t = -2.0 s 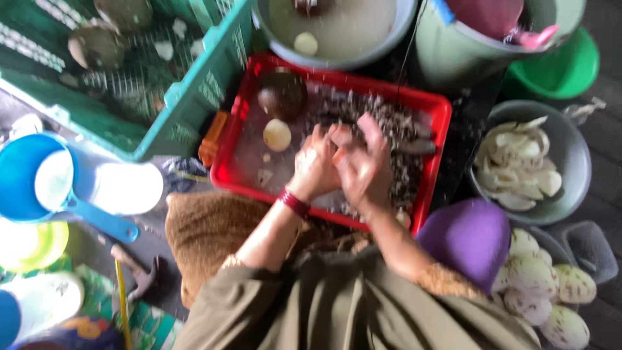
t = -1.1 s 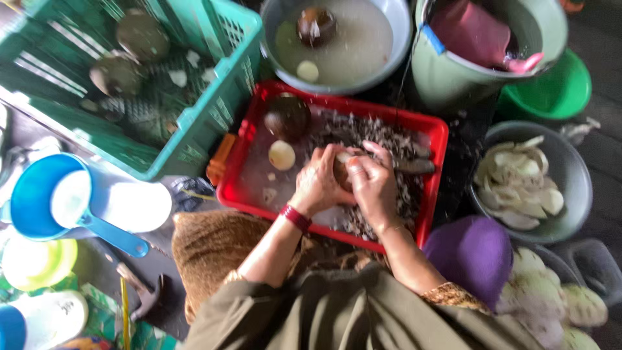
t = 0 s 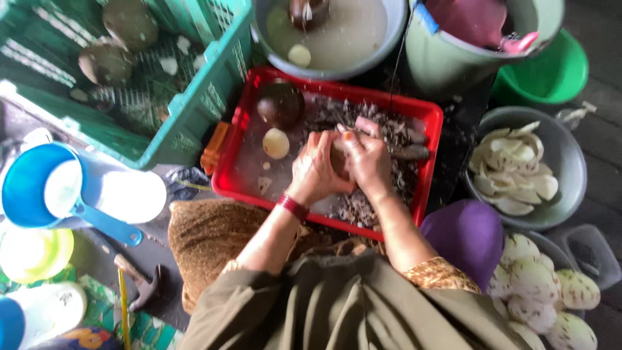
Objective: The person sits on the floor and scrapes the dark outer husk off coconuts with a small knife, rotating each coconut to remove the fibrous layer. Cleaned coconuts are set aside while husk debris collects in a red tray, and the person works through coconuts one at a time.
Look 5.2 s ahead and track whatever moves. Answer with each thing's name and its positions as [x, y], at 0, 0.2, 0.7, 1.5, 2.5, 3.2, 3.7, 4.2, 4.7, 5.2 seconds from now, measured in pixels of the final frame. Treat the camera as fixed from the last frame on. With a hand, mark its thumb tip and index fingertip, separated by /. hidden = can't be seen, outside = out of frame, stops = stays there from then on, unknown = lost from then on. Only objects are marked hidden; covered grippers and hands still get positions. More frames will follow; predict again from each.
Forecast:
partly peeled coconut: [339, 158] [341, 160] [348, 168] [346, 161] [340, 161] [343, 158] [339, 156] [345, 156] [341, 153] [348, 158]
small knife: [344, 132] [352, 130] [370, 124] [354, 121] [343, 143] [359, 125] [339, 135] [360, 117] [364, 117] [368, 118]
left hand: [349, 182]/[336, 138] [359, 186]/[347, 138] [348, 200]/[345, 147] [350, 185]/[340, 137] [354, 175]/[345, 138] [356, 186]/[346, 131] [358, 175]/[343, 137] [354, 174]/[343, 132] [362, 173]/[344, 133] [354, 186]/[350, 136]
right hand: [343, 137]/[339, 130] [349, 145]/[350, 129] [372, 139]/[362, 136] [351, 137]/[345, 131] [357, 150]/[356, 137] [359, 149]/[352, 142] [353, 148]/[354, 138] [358, 143]/[353, 135] [350, 141]/[353, 137] [370, 135]/[363, 128]

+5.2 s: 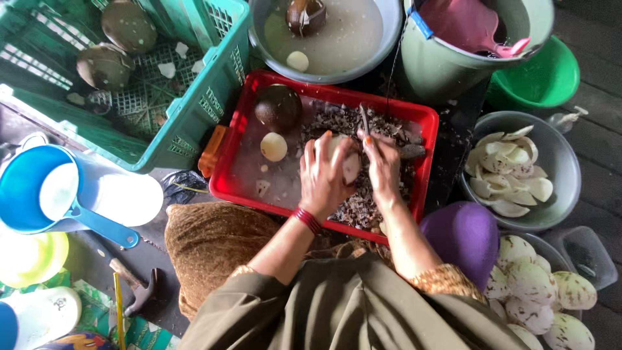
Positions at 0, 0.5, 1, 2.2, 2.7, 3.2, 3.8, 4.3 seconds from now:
partly peeled coconut: [345, 161] [343, 159] [331, 159] [335, 163] stops
small knife: [364, 122] [355, 126] hidden [336, 143] [348, 117] [343, 130] [361, 119] [336, 137]
left hand: [351, 189]/[348, 139] [349, 189]/[338, 134] [356, 174]/[349, 138] [351, 174]/[338, 136] [347, 183]/[342, 138] [352, 182]/[341, 134] [348, 184]/[339, 135] [353, 163]/[339, 132]
right hand: [367, 139]/[360, 132] [352, 147]/[346, 141] [338, 149]/[350, 131] [345, 145]/[344, 131] [349, 143]/[345, 136] [353, 138]/[352, 129] [360, 138]/[351, 130] [353, 145]/[352, 136]

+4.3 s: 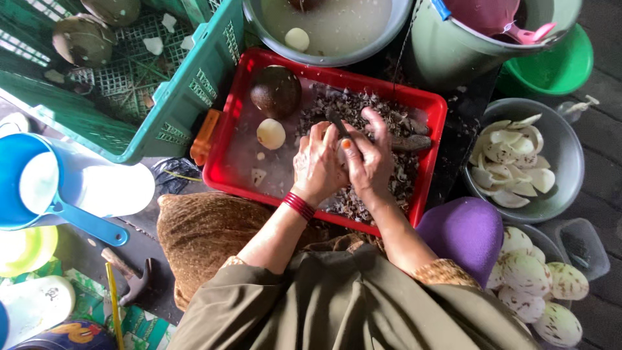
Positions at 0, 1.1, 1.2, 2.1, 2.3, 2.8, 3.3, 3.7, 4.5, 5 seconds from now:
small knife: [337, 124] [345, 106] [351, 110] [363, 110] [319, 144] [353, 103] [362, 114] [364, 113] [350, 123] [349, 130]
left hand: [354, 153]/[341, 120] [357, 173]/[347, 125] [350, 176]/[347, 126] [354, 182]/[337, 121] [353, 157]/[342, 117] [350, 176]/[340, 125] [356, 187]/[325, 126] [349, 183]/[339, 124] [353, 172]/[340, 127] [360, 172]/[344, 128]
right hand: [355, 134]/[354, 123] [352, 127]/[350, 124] [351, 125]/[349, 121] [366, 130]/[357, 121] [341, 147]/[344, 133] [357, 127]/[361, 115] [371, 132]/[359, 127] [370, 132]/[356, 127] [354, 136]/[346, 129] [355, 139]/[354, 131]

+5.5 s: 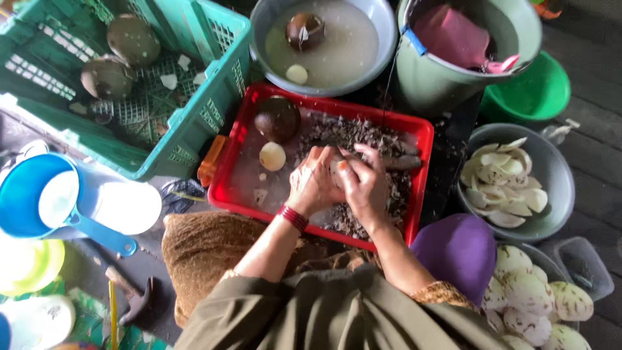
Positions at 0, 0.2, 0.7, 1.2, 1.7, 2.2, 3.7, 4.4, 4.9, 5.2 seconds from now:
small knife: [337, 154] [352, 139] [349, 151] [347, 142] [351, 140] [362, 142] [355, 141] [353, 138] [351, 135] [346, 150]
left hand: [353, 189]/[342, 150] [349, 195]/[345, 152] [354, 196]/[340, 148] [350, 189]/[338, 150] [350, 198]/[342, 151] [349, 200]/[343, 153] [339, 194]/[320, 149] [349, 196]/[336, 154] [349, 199]/[332, 154] [354, 194]/[334, 153]
right hand: [347, 159]/[351, 158] [349, 154]/[351, 153] [350, 155]/[351, 146] [355, 151]/[358, 146] [351, 150]/[351, 154] [359, 154]/[358, 151] [362, 157]/[354, 153] [348, 166]/[345, 158] stops

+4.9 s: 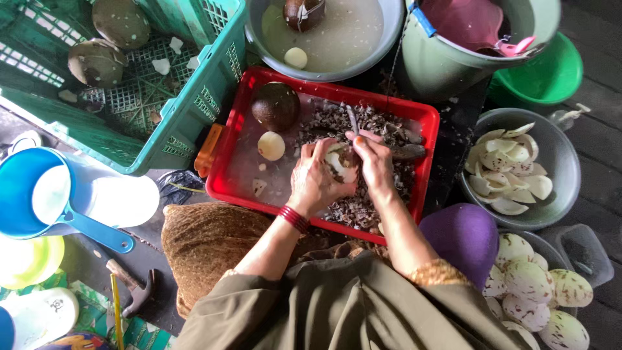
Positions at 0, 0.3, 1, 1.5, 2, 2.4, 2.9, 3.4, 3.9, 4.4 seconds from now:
small knife: [353, 122] [347, 138] [346, 135] [321, 152] [354, 124] [357, 139] [338, 140] [365, 128] [357, 134] [348, 140]
left hand: [351, 189]/[333, 143] [356, 184]/[335, 142] [359, 184]/[336, 139] [352, 173]/[344, 136] [351, 193]/[340, 144] [353, 196]/[340, 141] [355, 180]/[340, 137] [353, 190]/[336, 138] [354, 177]/[347, 136] [352, 185]/[340, 140]
right hand: [352, 147]/[344, 147] [351, 151]/[347, 146] [348, 155]/[345, 147] [348, 159]/[360, 143] [352, 146]/[353, 142] [359, 148]/[358, 146] [351, 151]/[353, 137] [365, 142]/[362, 144] [355, 158]/[353, 151] [353, 154]/[347, 143]

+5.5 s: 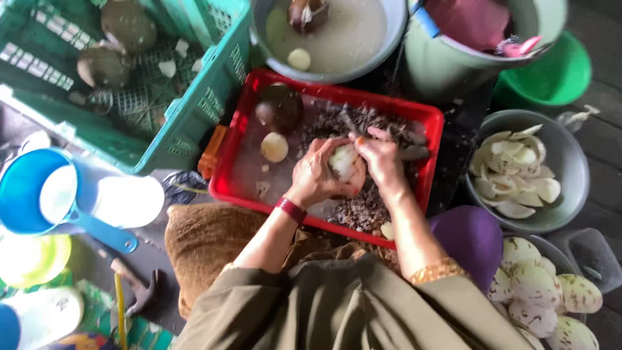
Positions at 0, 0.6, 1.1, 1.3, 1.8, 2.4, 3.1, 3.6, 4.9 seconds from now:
small knife: [351, 126] [361, 132] [355, 122] [352, 118] [363, 132] [365, 128] [355, 125] [325, 145] [361, 124]
left hand: [352, 192]/[348, 143] [354, 189]/[335, 132] [355, 180]/[344, 136] [352, 191]/[343, 138] [349, 188]/[355, 152] [353, 200]/[332, 141] [350, 193]/[329, 141] [352, 172]/[337, 135] [350, 189]/[333, 140]
right hand: [349, 143]/[355, 129] [369, 148]/[361, 144] [347, 144]/[350, 132] [353, 138]/[354, 139] [375, 142]/[364, 140] [372, 145]/[360, 147] [361, 145]/[351, 145] [342, 150]/[342, 144] [365, 138]/[358, 133]

